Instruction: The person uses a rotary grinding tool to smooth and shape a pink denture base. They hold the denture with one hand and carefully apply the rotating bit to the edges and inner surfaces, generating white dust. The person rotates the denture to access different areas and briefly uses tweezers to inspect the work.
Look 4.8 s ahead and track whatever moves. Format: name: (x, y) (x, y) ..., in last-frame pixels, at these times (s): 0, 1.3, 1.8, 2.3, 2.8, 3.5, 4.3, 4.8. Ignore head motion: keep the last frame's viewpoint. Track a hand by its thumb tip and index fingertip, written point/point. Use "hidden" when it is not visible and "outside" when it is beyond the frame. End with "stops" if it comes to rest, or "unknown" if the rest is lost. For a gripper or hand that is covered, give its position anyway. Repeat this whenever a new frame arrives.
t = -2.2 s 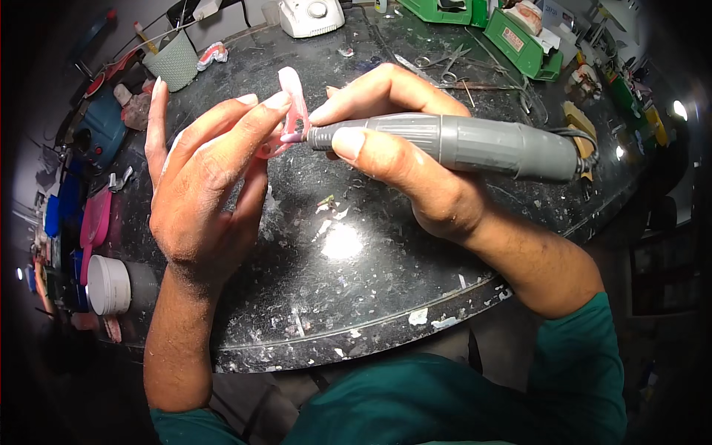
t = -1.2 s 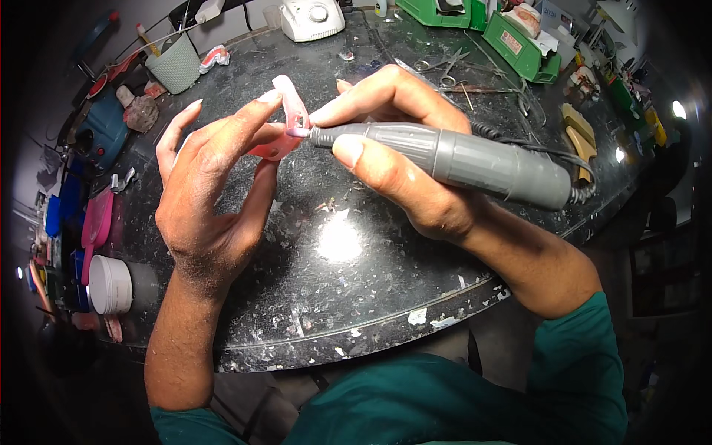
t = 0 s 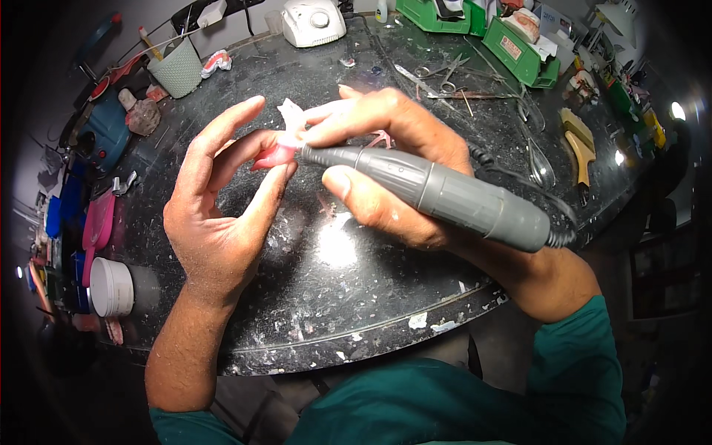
pink denture base: (286, 140) (283, 142) (288, 139) (286, 136) (286, 127) (287, 139) (309, 120) (303, 128)
gray rotary grinding handpiece: (428, 187) (430, 184) (449, 137) (452, 128) (423, 185) (419, 192) (421, 183) (425, 127)
left hand: (287, 167)/(250, 99) (287, 169)/(246, 103) (268, 167)/(260, 131) (267, 158)/(257, 124) (278, 161)/(261, 134) (281, 168)/(265, 143) (327, 200)/(303, 158) (292, 154)/(291, 127)
right hand: (344, 195)/(316, 147) (345, 179)/(325, 129) (360, 125)/(349, 107) (382, 101)/(350, 85) (351, 152)/(337, 106) (341, 163)/(334, 119) (329, 158)/(337, 100) (352, 118)/(356, 79)

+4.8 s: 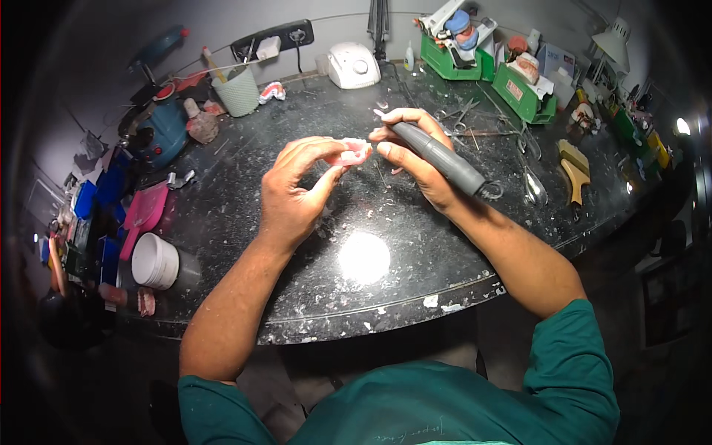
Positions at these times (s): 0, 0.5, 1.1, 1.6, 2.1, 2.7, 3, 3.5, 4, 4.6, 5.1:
gray rotary grinding handpiece: (435, 155) (441, 144) (439, 187) (430, 181) (434, 200) (430, 202) stops
left hand: (342, 169)/(343, 149) (350, 158)/(341, 149) (351, 168)/(348, 153) (359, 181)/(357, 157) (347, 186)/(342, 155) stops
right hand: (385, 147)/(389, 119) (402, 128)/(397, 106) (403, 182)/(401, 150) (390, 180)/(394, 142) (392, 198)/(394, 163) (389, 206)/(389, 166) stops

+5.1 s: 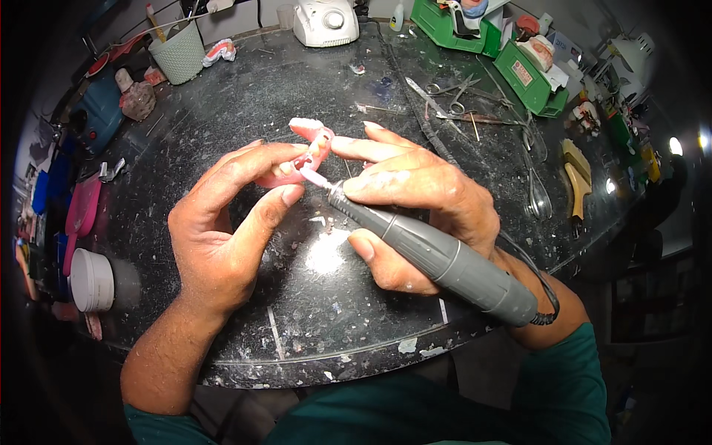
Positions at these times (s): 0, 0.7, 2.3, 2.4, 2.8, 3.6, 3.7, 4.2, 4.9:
pink denture base: (307, 155) (309, 151) (307, 156) (307, 156) (319, 181) (310, 186) (326, 190) (316, 186) (289, 208)
gray rotary grinding handpiece: (432, 250) (432, 251) (432, 251) (436, 248) (433, 212) (410, 243) (424, 236) (463, 202) (448, 270)
left hand: (293, 196)/(290, 152) (291, 194)/(292, 155) (294, 197)/(295, 157) (295, 198)/(296, 157) (316, 213)/(316, 166) (294, 173)/(308, 167) (296, 176)/(304, 160) (272, 167)/(282, 139) (277, 184)/(308, 159)
right hand: (357, 236)/(361, 186) (358, 232)/(361, 186) (357, 237)/(366, 184) (357, 236)/(373, 178) (351, 189)/(357, 135) (358, 208)/(344, 188) (364, 199)/(358, 173) (376, 184)/(379, 120) (367, 252)/(379, 211)

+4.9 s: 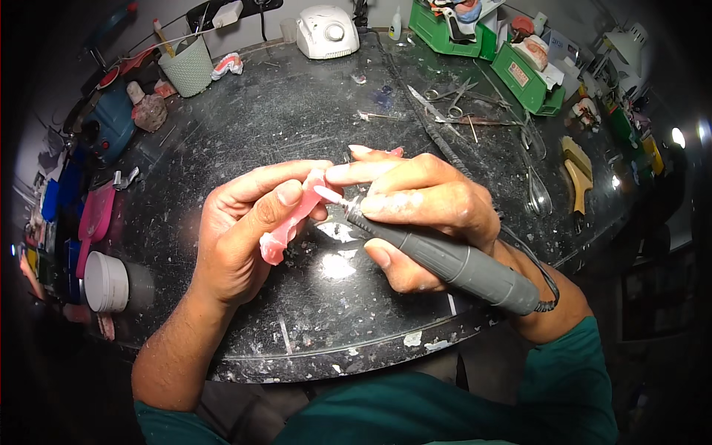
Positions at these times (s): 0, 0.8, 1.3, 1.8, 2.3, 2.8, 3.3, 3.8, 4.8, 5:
pink denture base: (298, 208) (286, 230) stops
gray rotary grinding handpiece: (442, 257) (442, 262) (443, 263) (447, 264) (456, 248) (460, 237) (459, 217) (461, 221) stops
left hand: (288, 186)/(315, 164) (290, 196)/(309, 173) (290, 195)/(310, 175) (289, 196)/(309, 174) (290, 199)/(309, 181) (291, 201)/(311, 189) (284, 198)/(298, 184) (285, 195)/(297, 183) stops
right hand: (369, 245)/(376, 204) (368, 255)/(379, 214) (369, 249)/(380, 213) (372, 248)/(379, 213) (382, 247)/(397, 192) (387, 238)/(393, 187) (393, 227)/(386, 185) (396, 229)/(393, 184) (390, 229)/(382, 183) (389, 229)/(382, 185)

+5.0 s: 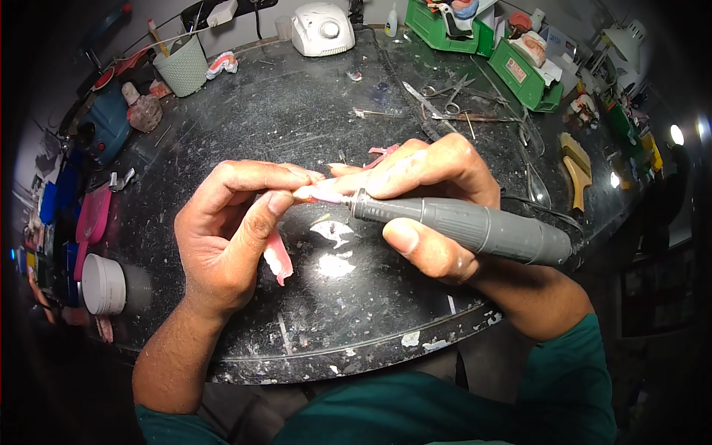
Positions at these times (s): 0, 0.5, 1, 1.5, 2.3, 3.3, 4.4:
pink denture base: (277, 236) (276, 236) (278, 237) (275, 237) (275, 236) (285, 222) (290, 225)
gray rotary grinding handpiece: (458, 224) (458, 229) (459, 227) (458, 229) (458, 230) (454, 227) (447, 238)
right hand: (384, 229)/(375, 183) (380, 231)/(372, 189) (386, 226)/(384, 182) (384, 227)/(382, 183) (384, 226)/(382, 181) (384, 223)/(375, 182) (368, 226)/(363, 191)

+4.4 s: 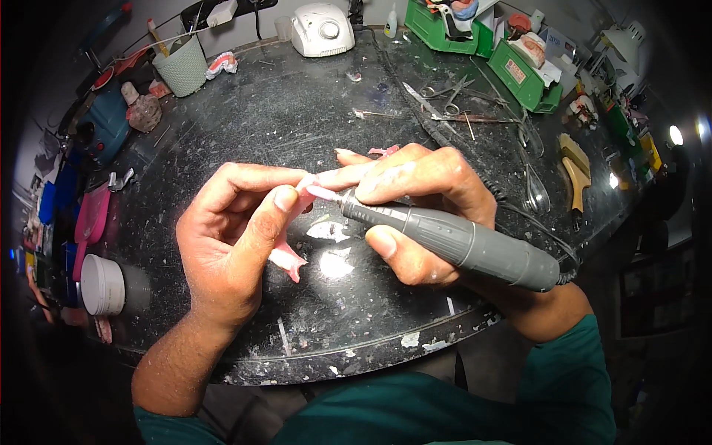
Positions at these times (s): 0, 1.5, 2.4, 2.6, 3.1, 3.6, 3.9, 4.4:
pink denture base: (291, 225) (292, 216) (323, 181) (305, 172) stops
gray rotary grinding handpiece: (448, 238) (457, 226) (474, 205) (454, 234) (435, 250) stops
left hand: (287, 190)/(293, 178) (283, 192)/(297, 177) (298, 202)/(283, 159) (296, 206)/(273, 168) (300, 209)/(277, 178) stops
right hand: (369, 226)/(366, 191) (376, 222)/(375, 172) (387, 173)/(397, 106) (384, 209)/(379, 151) (356, 227)/(361, 191) stops

